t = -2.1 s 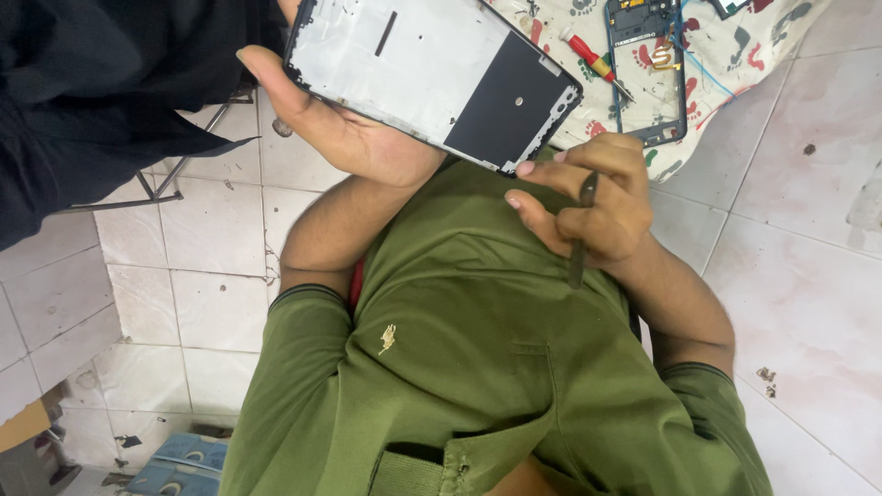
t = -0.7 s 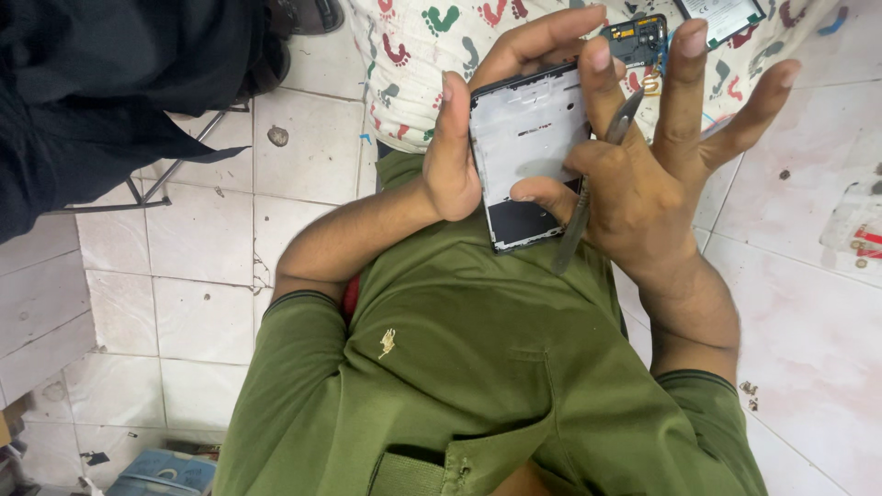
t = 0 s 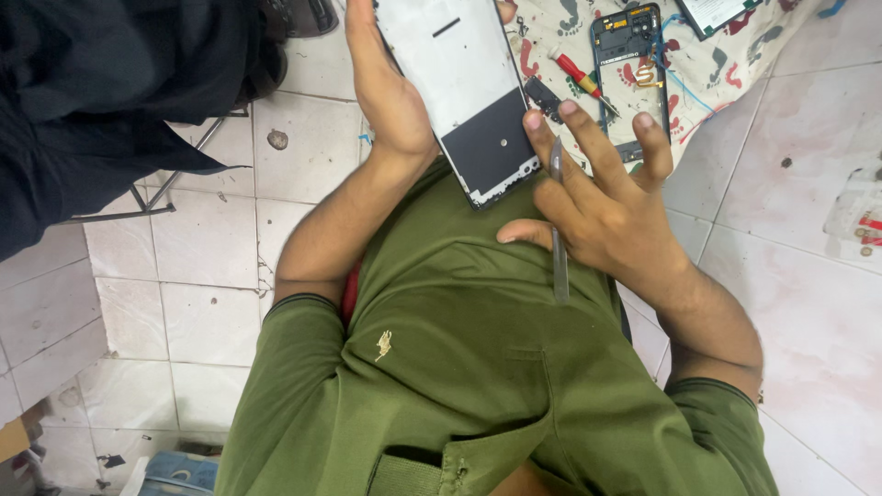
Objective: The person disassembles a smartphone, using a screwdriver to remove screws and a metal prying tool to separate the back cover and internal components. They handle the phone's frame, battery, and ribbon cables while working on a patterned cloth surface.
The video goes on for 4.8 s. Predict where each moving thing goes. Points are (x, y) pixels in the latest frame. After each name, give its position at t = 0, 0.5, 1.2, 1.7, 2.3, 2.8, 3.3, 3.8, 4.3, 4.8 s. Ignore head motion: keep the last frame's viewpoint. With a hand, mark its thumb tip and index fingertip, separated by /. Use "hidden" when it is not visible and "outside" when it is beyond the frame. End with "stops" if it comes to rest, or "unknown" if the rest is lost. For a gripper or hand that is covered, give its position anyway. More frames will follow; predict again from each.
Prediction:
phone body with white and black backing plate: (458, 85) (425, 71) (443, 103) (467, 185) (416, 110) (408, 99) (402, 127) (412, 95) (498, 171) (520, 146)
metal scalpel: (558, 220) (616, 218) (570, 181) (604, 149) (583, 161) (640, 232) (656, 241) (631, 216) (663, 154) (657, 143)
left hand: outside/(461, 8) (357, 20)/outside (312, 123)/(429, 18) (379, 254)/(498, 141) (274, 159)/(371, 32) (220, 42)/outside (164, 80)/outside (240, 131)/outside (425, 33)/(539, 18) (558, 101)/(582, 50)
right hand: (505, 229)/(571, 203) (579, 188)/(573, 176) (536, 135)/(541, 129) (526, 148)/(528, 132) (528, 144)/(540, 133) (576, 229)/(575, 183) (597, 252)/(582, 211) (543, 188)/(536, 164) (597, 117)/(596, 101) (595, 95)/(594, 62)

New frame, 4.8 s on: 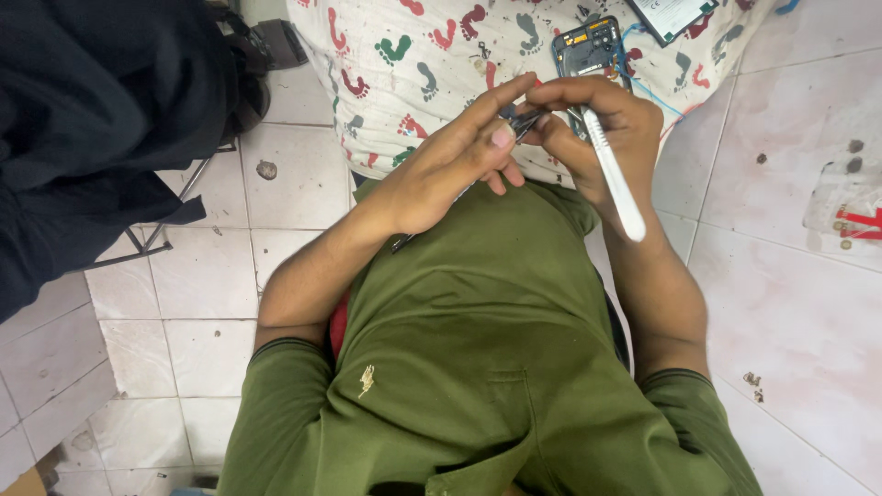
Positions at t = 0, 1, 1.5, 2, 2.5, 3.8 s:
phone body with white and black backing plate: (475, 176) (495, 126) (432, 152) (398, 140) (424, 196) (453, 217)
metal scalpel: (609, 165) (587, 158) (579, 159) (513, 155) (561, 177) hidden
left hand: (502, 136)/(528, 79) (486, 127)/(507, 46) (395, 61)/(502, 59) (320, 22)/(467, 16) (348, 65)/(502, 89) (442, 103)/(533, 140)
right hand: (545, 121)/(540, 90) (538, 102)/(549, 101) (539, 107)/(544, 90) (520, 174)/(551, 176) (546, 174)/(554, 158) (484, 120)/(478, 103)

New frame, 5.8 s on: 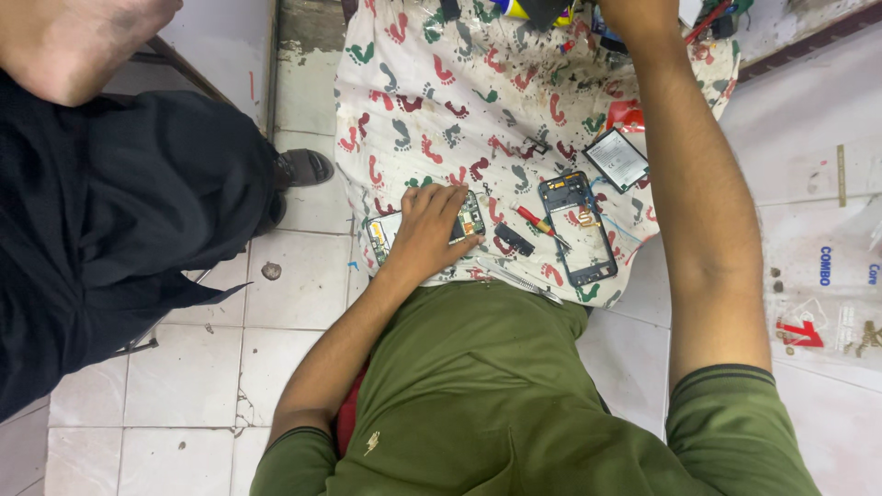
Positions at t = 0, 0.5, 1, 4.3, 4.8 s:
left hand: (479, 242)/(464, 188) (473, 223)/(466, 186) (467, 207)/(463, 181) stops

